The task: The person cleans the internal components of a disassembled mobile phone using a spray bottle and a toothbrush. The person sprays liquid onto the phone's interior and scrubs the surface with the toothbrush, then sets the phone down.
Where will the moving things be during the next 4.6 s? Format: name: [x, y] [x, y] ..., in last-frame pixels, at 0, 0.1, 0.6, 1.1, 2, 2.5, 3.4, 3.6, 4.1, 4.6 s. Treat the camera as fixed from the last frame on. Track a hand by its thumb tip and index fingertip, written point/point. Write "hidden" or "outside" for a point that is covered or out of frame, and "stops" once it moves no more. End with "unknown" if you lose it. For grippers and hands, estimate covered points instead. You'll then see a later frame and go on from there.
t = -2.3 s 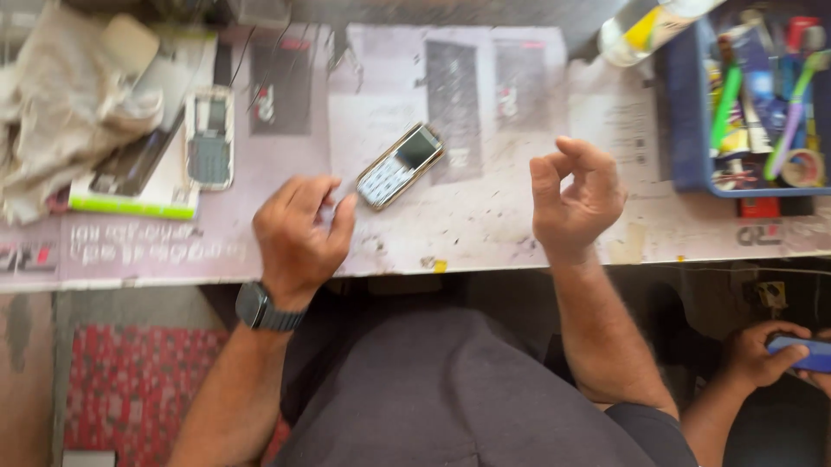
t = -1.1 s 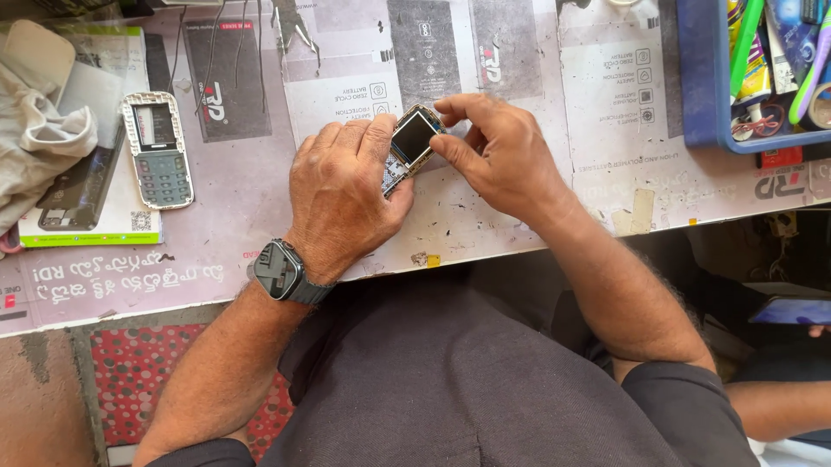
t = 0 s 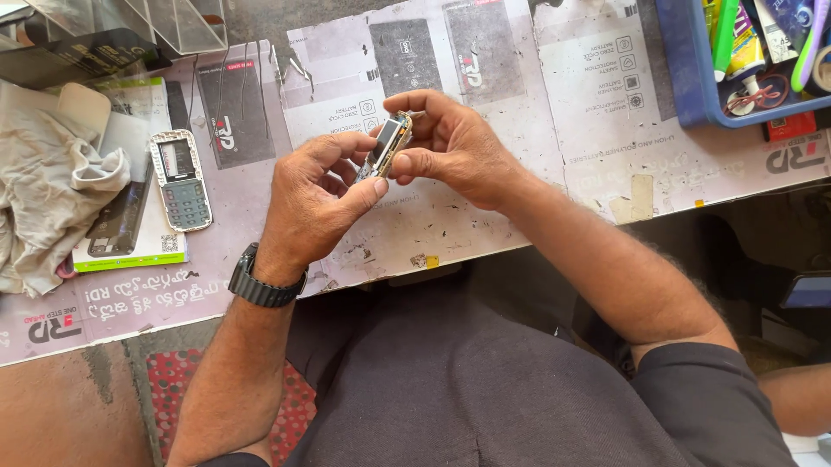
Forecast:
left hand: [380, 184]/[377, 144] [382, 185]/[380, 145] [384, 181]/[372, 139] [397, 180]/[359, 115] [372, 175]/[383, 131] [376, 180]/[389, 145] [378, 178]/[387, 137] stops
right hand: [397, 158]/[386, 105] [397, 157]/[383, 106] [400, 152]/[388, 100] [410, 144]/[393, 100] [411, 147]/[394, 102] [401, 158]/[405, 91] [392, 164]/[398, 94] [394, 165]/[398, 99] [394, 167]/[396, 106] [397, 165]/[400, 114]

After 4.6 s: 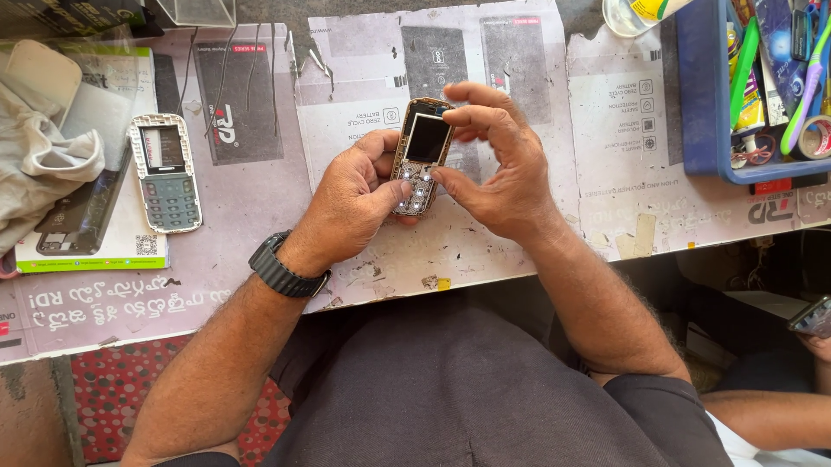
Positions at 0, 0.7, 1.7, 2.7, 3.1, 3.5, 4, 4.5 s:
right hand: [430, 174]/[447, 121] [438, 173]/[454, 146] [434, 170]/[446, 163] [436, 118]/[434, 117] [438, 127]/[437, 124] [413, 163]/[424, 135] [412, 183]/[408, 158] [410, 197]/[408, 175]

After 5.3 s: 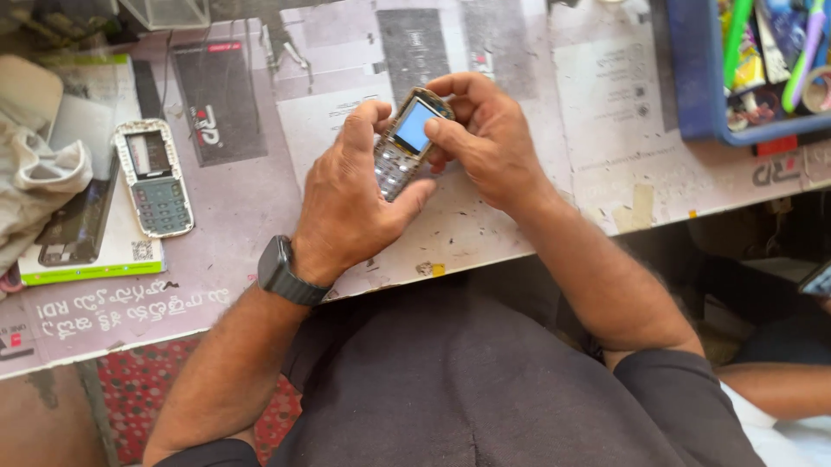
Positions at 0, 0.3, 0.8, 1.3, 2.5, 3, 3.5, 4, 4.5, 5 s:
opened mobile phone body with screen: [406, 145] [404, 140] [406, 141] [404, 140] [398, 130] [396, 133] [396, 121] [378, 117] [319, 70] [404, 158]
red phone battery: hidden hidden hidden hidden hidden hidden hidden [385, 163] [284, 151] [284, 151]
left hand: [418, 181]/[388, 113] [420, 173]/[395, 113] [421, 173]/[396, 119] [411, 171]/[395, 128] [409, 162]/[397, 134] [413, 165]/[385, 128] [381, 141]/[389, 110] [353, 123]/[373, 105] [323, 104]/[308, 69] [407, 181]/[397, 131]
right hand: [427, 123]/[425, 91] [436, 119]/[431, 89] [439, 118]/[427, 95] [433, 118]/[423, 96] [427, 145]/[426, 103] [428, 148]/[425, 104] [411, 160]/[415, 118] [390, 169]/[425, 149] [381, 109]/[381, 99] [517, 139]/[530, 130]

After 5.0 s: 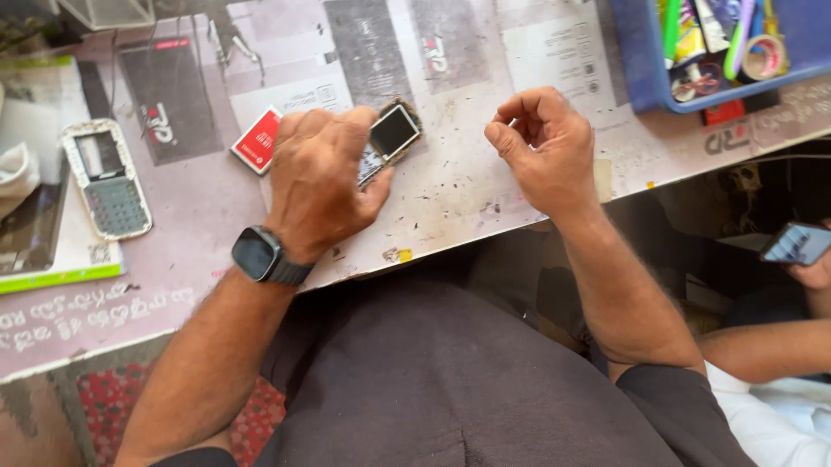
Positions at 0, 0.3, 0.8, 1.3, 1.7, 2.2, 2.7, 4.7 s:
opened mobile phone body with screen: [380, 145] [387, 150] [377, 159] [377, 159] [388, 150] [395, 149] [393, 135] [403, 147]
red phone battery: [258, 140] [258, 140] [276, 136] [213, 111] stops
left hand: [384, 168]/[370, 116] [391, 173]/[381, 120] [284, 152]/[265, 119] [369, 181]/[342, 130] [390, 174]/[365, 150] [391, 164]/[380, 154] [368, 167]/[385, 136] [444, 209]/[422, 115]
right hand: [490, 123]/[502, 113] [467, 130]/[479, 126] [459, 131]/[473, 126] [439, 140]/[448, 132] [406, 165]/[420, 129] [410, 160]/[425, 113] [415, 173]/[412, 165] unknown

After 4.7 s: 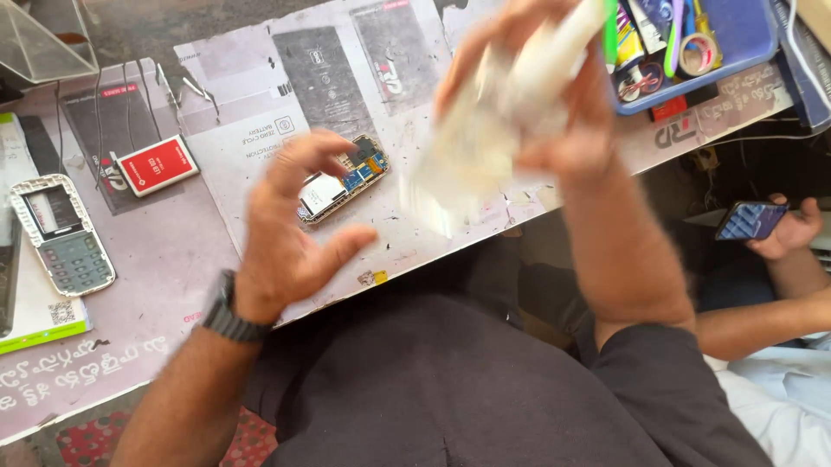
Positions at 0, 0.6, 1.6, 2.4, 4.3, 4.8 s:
opened mobile phone body with screen: [340, 180] [340, 180] [322, 201] [319, 220] [338, 206] [358, 193]
clear spray bottle: hidden [415, 250] [419, 224] [412, 226] hidden [423, 46]
left hand: [384, 235]/[346, 144] [435, 308]/[404, 197] [331, 222]/[318, 194] [341, 239]/[325, 211] [333, 229]/[317, 202] [336, 230]/[323, 198]

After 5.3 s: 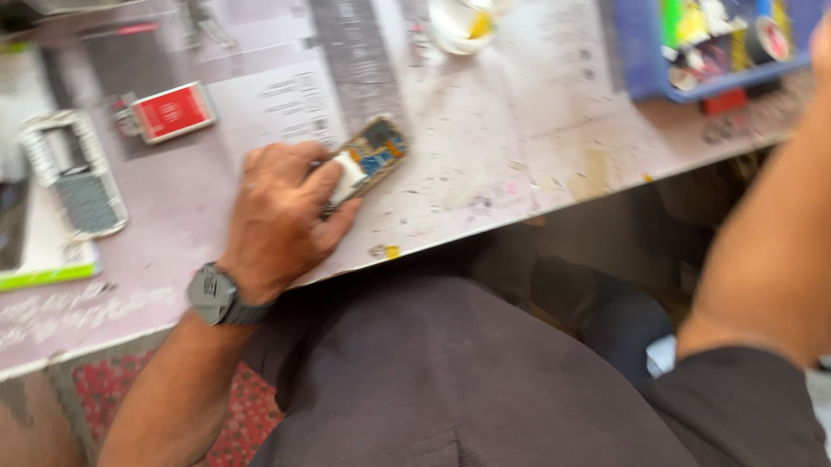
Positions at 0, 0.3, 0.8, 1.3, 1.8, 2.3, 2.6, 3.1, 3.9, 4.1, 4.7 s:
opened mobile phone body with screen: [360, 166] [348, 178] [352, 178] [353, 176] [355, 178] [356, 178] [357, 176] [356, 175] [353, 178] [343, 184] [379, 203]
green and purple toothbrush: [544, 115] [445, 173] [405, 189] [408, 179] [407, 185] [415, 205] [424, 159] [406, 171] [405, 174] [483, 122] [569, 39]
left hand: [351, 203]/[337, 172] [349, 218]/[335, 189] [353, 218]/[337, 192] [355, 220]/[338, 190] [358, 220]/[340, 192] [358, 218]/[340, 190] [359, 218]/[341, 189] [357, 216]/[338, 183] [354, 214]/[334, 183] [350, 216]/[321, 174] outside

